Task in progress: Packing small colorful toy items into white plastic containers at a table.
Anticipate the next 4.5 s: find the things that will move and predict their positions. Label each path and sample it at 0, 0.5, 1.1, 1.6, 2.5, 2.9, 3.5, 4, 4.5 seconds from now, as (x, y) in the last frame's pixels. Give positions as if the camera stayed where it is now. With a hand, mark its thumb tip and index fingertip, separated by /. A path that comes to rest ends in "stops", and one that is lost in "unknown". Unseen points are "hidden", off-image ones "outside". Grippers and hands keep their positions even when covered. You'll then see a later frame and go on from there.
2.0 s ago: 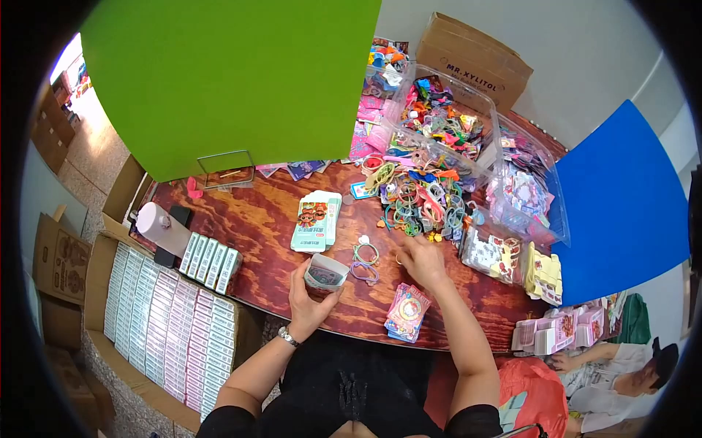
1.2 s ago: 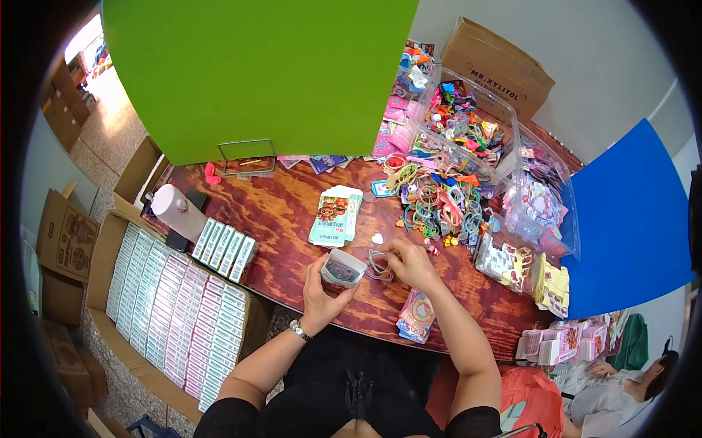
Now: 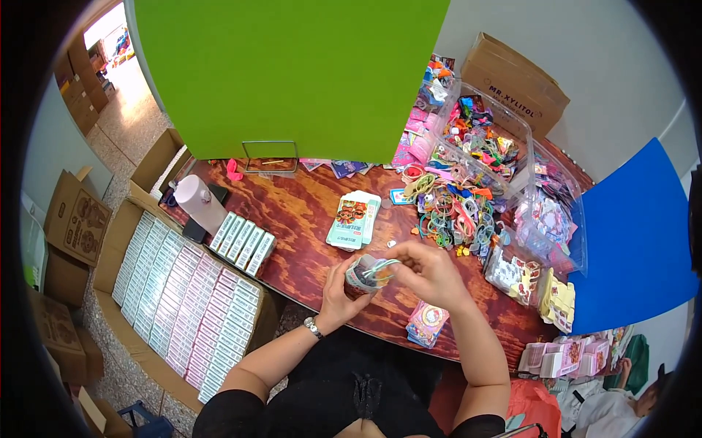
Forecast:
mint-green printed carton: (364, 275) (364, 276) (366, 278) (368, 281) (371, 290) (368, 293) (357, 291) stops
left hand: (372, 291)/(354, 256) (374, 292)/(353, 257) (371, 293)/(353, 258) (373, 299)/(356, 260) (373, 300)/(361, 266) (372, 303)/(361, 268) (366, 307)/(353, 269) stops
right hand: (393, 266)/(388, 258) (382, 270)/(382, 258) (442, 243)/(443, 235) (428, 238)/(432, 228) (451, 231)/(453, 231) (454, 240)/(455, 229) (538, 260)/(538, 258) (521, 263)/(527, 265) (497, 273)/(504, 270)

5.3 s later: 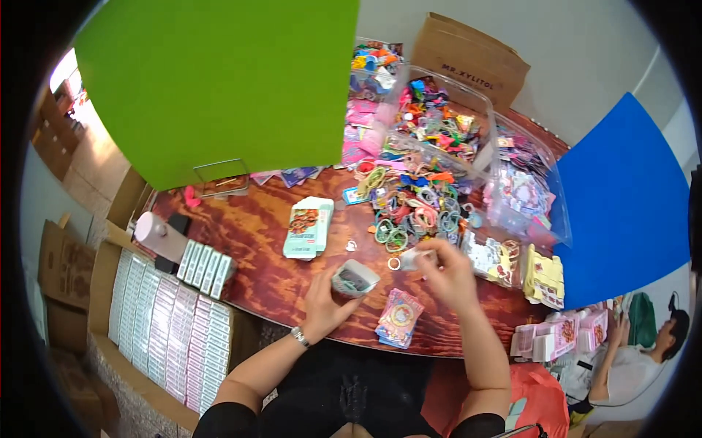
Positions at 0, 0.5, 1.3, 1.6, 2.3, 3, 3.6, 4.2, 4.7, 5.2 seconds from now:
mint-green printed carton: (354, 280) (344, 287) (344, 289) (339, 292) (337, 290) (337, 288) (344, 288) (335, 288) (253, 280) (235, 268)
left hand: (356, 297)/(339, 265) (355, 302)/(322, 267) (355, 309)/(336, 280) (356, 309)/(332, 277) (354, 308)/(318, 265) (355, 305)/(316, 265) (353, 307)/(324, 267) (354, 305)/(316, 265) (264, 284)/(258, 259) (244, 277)/(230, 250)
right hand: (418, 259)/(419, 249) (368, 294)/(368, 281) (355, 290)/(354, 274) (352, 296)/(346, 288) (352, 302)/(339, 289) (355, 302)/(345, 285) (355, 300)/(347, 278) (350, 301)/(341, 283) (332, 300)/(327, 271) (322, 257)/(311, 235)

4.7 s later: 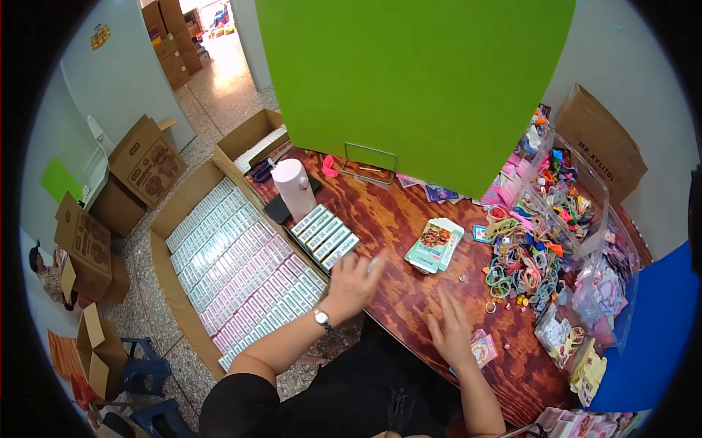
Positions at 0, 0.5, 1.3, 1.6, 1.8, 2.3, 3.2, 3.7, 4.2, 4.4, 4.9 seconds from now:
mint-green printed carton: (371, 267) (354, 249) (350, 256) stops
mint-green printed carton: (432, 246) (433, 246) (423, 270) (430, 281) (441, 294) (447, 306) (440, 308) (439, 310) (452, 300) (434, 311) (440, 309)
left hand: (376, 275)/(386, 251) (356, 260)/(358, 231) (431, 296)/(417, 256) (441, 306)/(422, 259) (441, 313)/(431, 270) (436, 321)/(441, 295) (435, 323)/(432, 276) (431, 323)/(431, 277) (437, 333)/(432, 276) (437, 335)/(441, 282) (439, 324)/(437, 287)
right hand: (431, 315)/(442, 289) (433, 274)/(435, 251) (421, 324)/(415, 310) (430, 332)/(430, 320) (441, 312)/(450, 300) (460, 309)/(463, 298) (446, 322)/(452, 305) (437, 326)/(450, 303) (466, 306)/(471, 287) (453, 307)/(453, 288) (501, 286)/(499, 274)

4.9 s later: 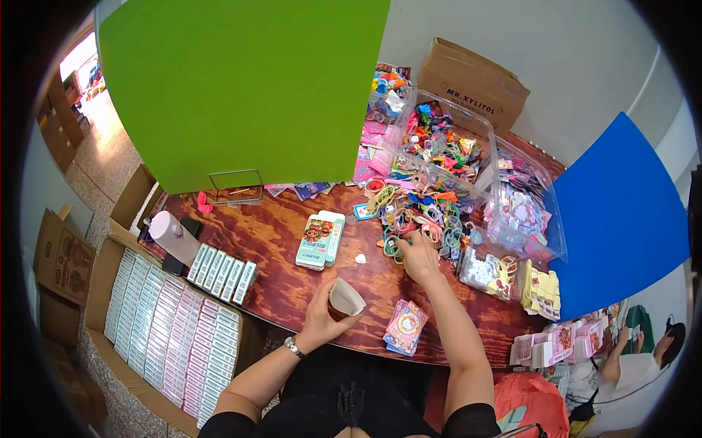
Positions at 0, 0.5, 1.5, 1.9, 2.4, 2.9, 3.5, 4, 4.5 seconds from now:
green hair ties: (395, 245) (415, 250) hidden hidden hidden hidden hidden hidden hidden
right hand: (407, 251)/(399, 241) (426, 245)/(419, 239) (387, 265)/(382, 247) (430, 282)/(434, 276) (427, 280)/(427, 271) (497, 275)/(503, 270) (511, 263)/(511, 263) (477, 275)/(483, 268) (487, 260)/(487, 261)

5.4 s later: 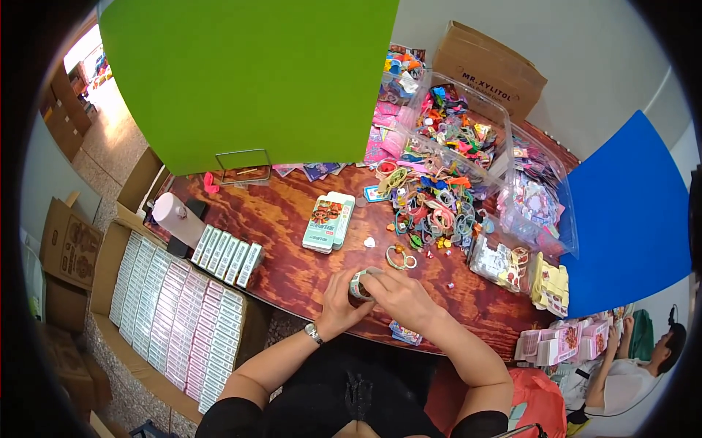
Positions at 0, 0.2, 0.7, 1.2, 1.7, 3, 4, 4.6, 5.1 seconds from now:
pink Hello Kitty card: hidden hidden (415, 311) (418, 294) (378, 296) hidden hidden hidden hidden
left hand: (371, 299)/(358, 267) (369, 302)/(354, 269) (370, 304)/(355, 269) (371, 299)/(355, 265) (367, 297)/(349, 272) (374, 303)/(352, 268) (370, 306)/(348, 265) (371, 305)/(337, 264) (371, 305)/(336, 264)
right hand: (375, 295)/(364, 277) (388, 288)/(381, 272) (422, 303)/(429, 291) (443, 293)/(447, 288) (407, 308)/(396, 296) (378, 298)/(375, 283) (367, 294)/(363, 283) (373, 300)/(364, 284) (374, 301)/(368, 278)

